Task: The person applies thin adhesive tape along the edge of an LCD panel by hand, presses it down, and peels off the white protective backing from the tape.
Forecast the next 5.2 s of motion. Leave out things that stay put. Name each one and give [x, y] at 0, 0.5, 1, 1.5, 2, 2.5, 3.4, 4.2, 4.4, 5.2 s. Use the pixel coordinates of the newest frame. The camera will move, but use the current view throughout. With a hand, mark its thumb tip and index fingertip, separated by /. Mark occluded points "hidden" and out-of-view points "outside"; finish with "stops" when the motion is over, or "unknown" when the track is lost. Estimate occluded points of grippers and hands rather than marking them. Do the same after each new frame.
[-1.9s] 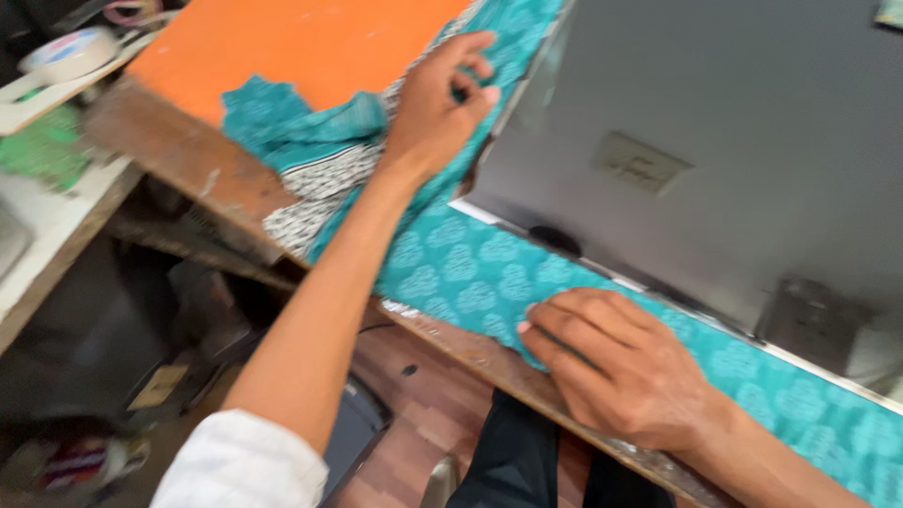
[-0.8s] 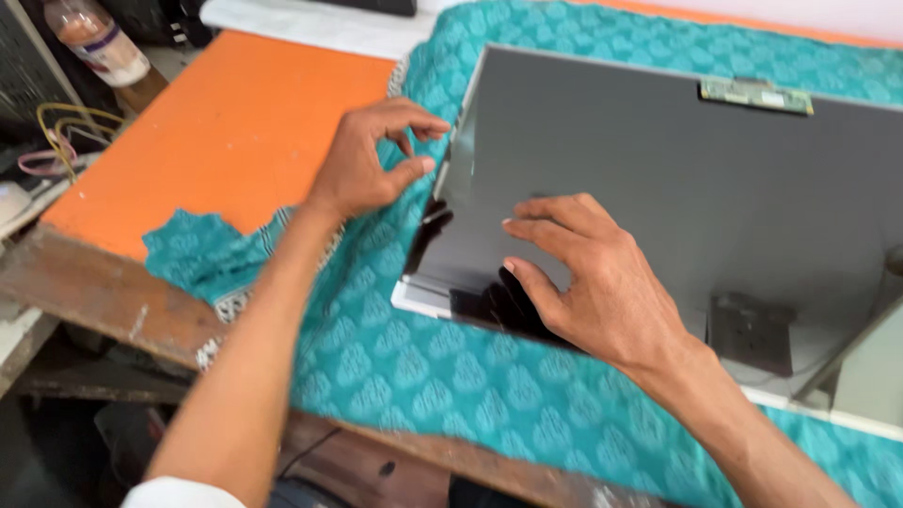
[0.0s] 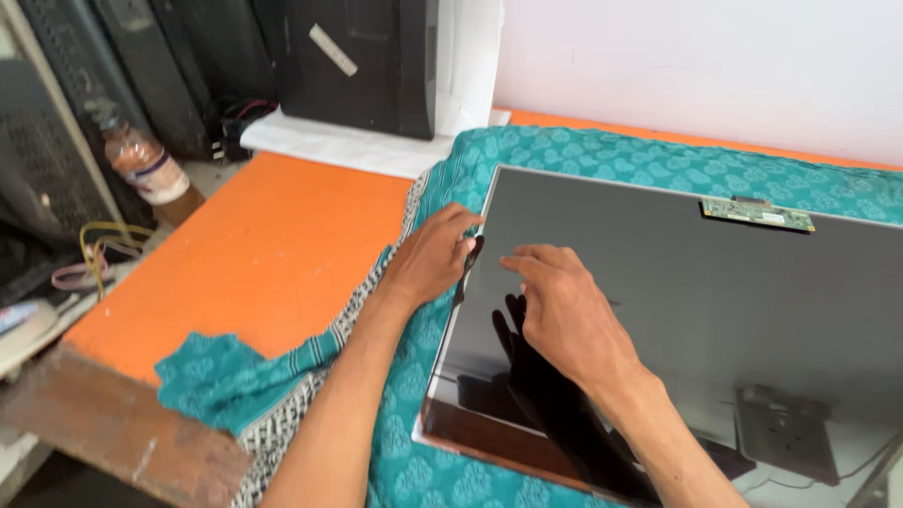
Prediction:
left hand: [468, 235]/[479, 214] [467, 230]/[473, 225] [466, 232]/[466, 237] [467, 229]/[471, 233] [467, 228]/[476, 228] [466, 232]/[478, 228] [455, 229]/[477, 225] [452, 229]/[474, 233] stops
right hand: [534, 288]/[504, 263] [539, 297]/[505, 265] [546, 321]/[505, 285] [548, 328]/[505, 288] [546, 324]/[504, 289] [529, 339]/[489, 291] [539, 339]/[503, 292] stops

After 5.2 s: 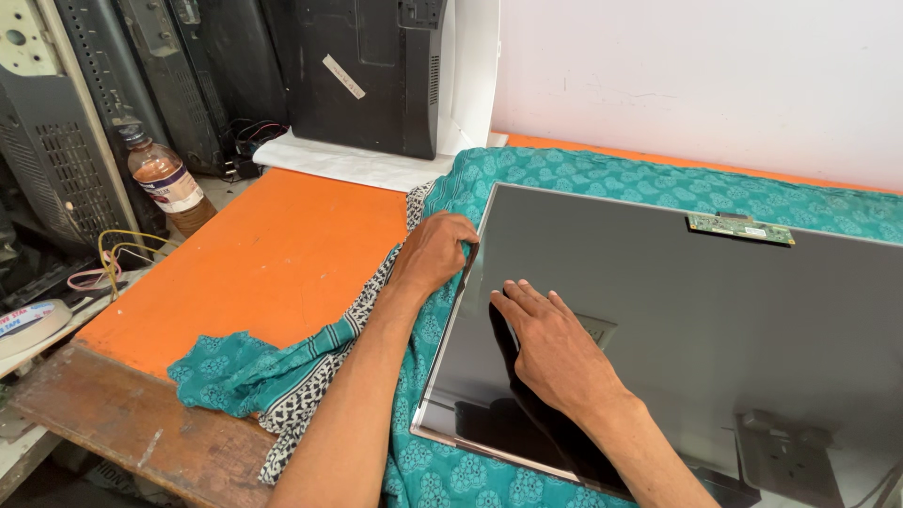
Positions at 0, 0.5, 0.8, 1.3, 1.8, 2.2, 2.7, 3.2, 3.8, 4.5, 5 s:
left hand: [454, 238]/[475, 240] [451, 237]/[475, 237] [454, 245]/[476, 245] [451, 239]/[474, 220] [447, 250]/[471, 190] [457, 248]/[468, 187] [451, 243]/[469, 187] [449, 248]/[472, 195] stops

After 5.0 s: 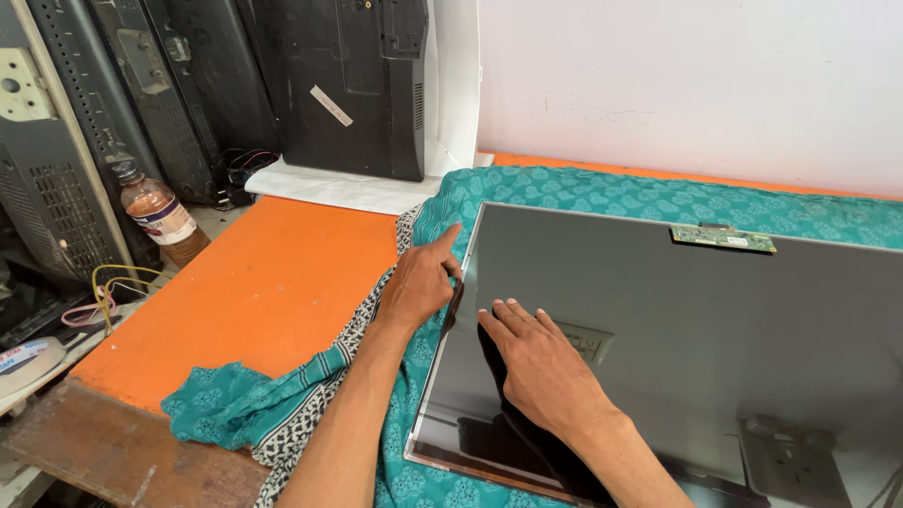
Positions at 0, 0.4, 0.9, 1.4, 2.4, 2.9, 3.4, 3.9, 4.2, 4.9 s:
left hand: [438, 267]/[457, 221] [444, 267]/[455, 225] [447, 269]/[461, 243] [448, 274]/[460, 247] [447, 269]/[457, 240] [446, 271]/[459, 240] [451, 267]/[456, 241] [444, 243]/[454, 237] [402, 238]/[405, 209] [472, 263]/[473, 215]

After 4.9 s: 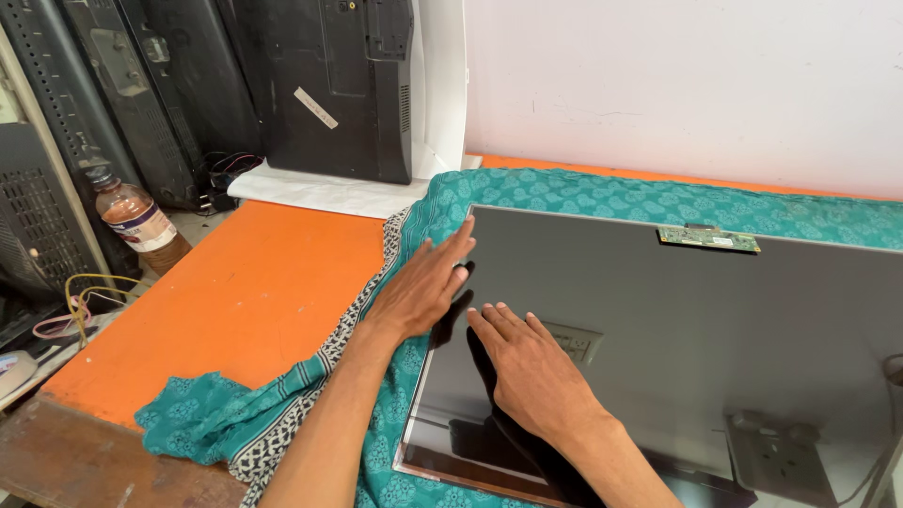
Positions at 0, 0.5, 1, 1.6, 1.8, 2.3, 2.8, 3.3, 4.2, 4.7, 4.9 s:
left hand: [460, 267]/[461, 218] [436, 268]/[432, 206] [437, 277]/[442, 221] [436, 276]/[444, 236] [439, 272]/[442, 232] [433, 275]/[443, 236] [433, 269]/[428, 218] [436, 296]/[440, 263] [422, 297]/[448, 276] [430, 294]/[448, 269] [430, 296]/[448, 275]
right hand: [515, 366]/[478, 311] [517, 365]/[479, 310] [518, 366]/[478, 309] [517, 366]/[477, 308] [519, 365]/[479, 308] [520, 366]/[479, 308] [518, 366]/[479, 309] [481, 334]/[464, 296] [481, 310]/[456, 292] [482, 309]/[455, 286] [487, 304]/[455, 291]

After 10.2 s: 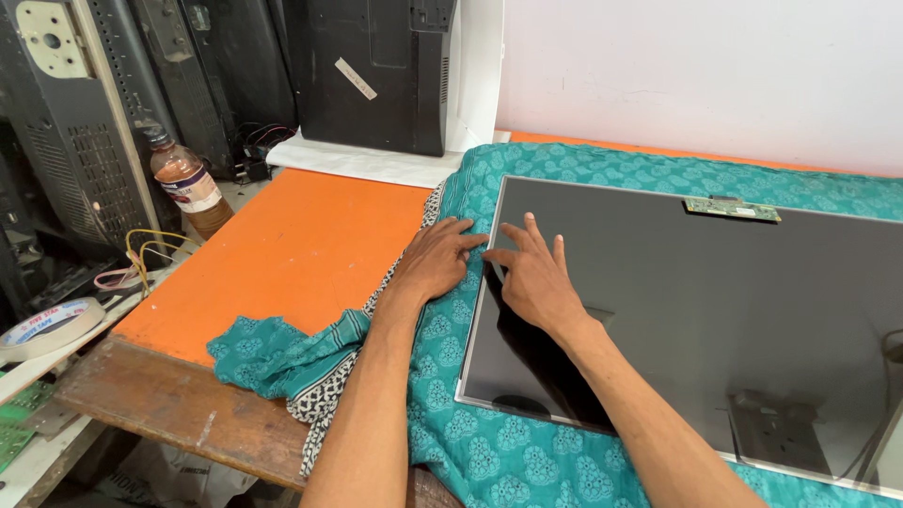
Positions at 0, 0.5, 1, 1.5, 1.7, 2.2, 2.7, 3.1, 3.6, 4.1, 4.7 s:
right hand: [520, 275]/[488, 256] [524, 276]/[491, 260] [526, 274]/[492, 258] [524, 272]/[491, 245] [523, 277]/[487, 265] [527, 278]/[488, 269] [492, 297]/[471, 282] [459, 388]/[453, 372] [461, 381]/[462, 370] stops

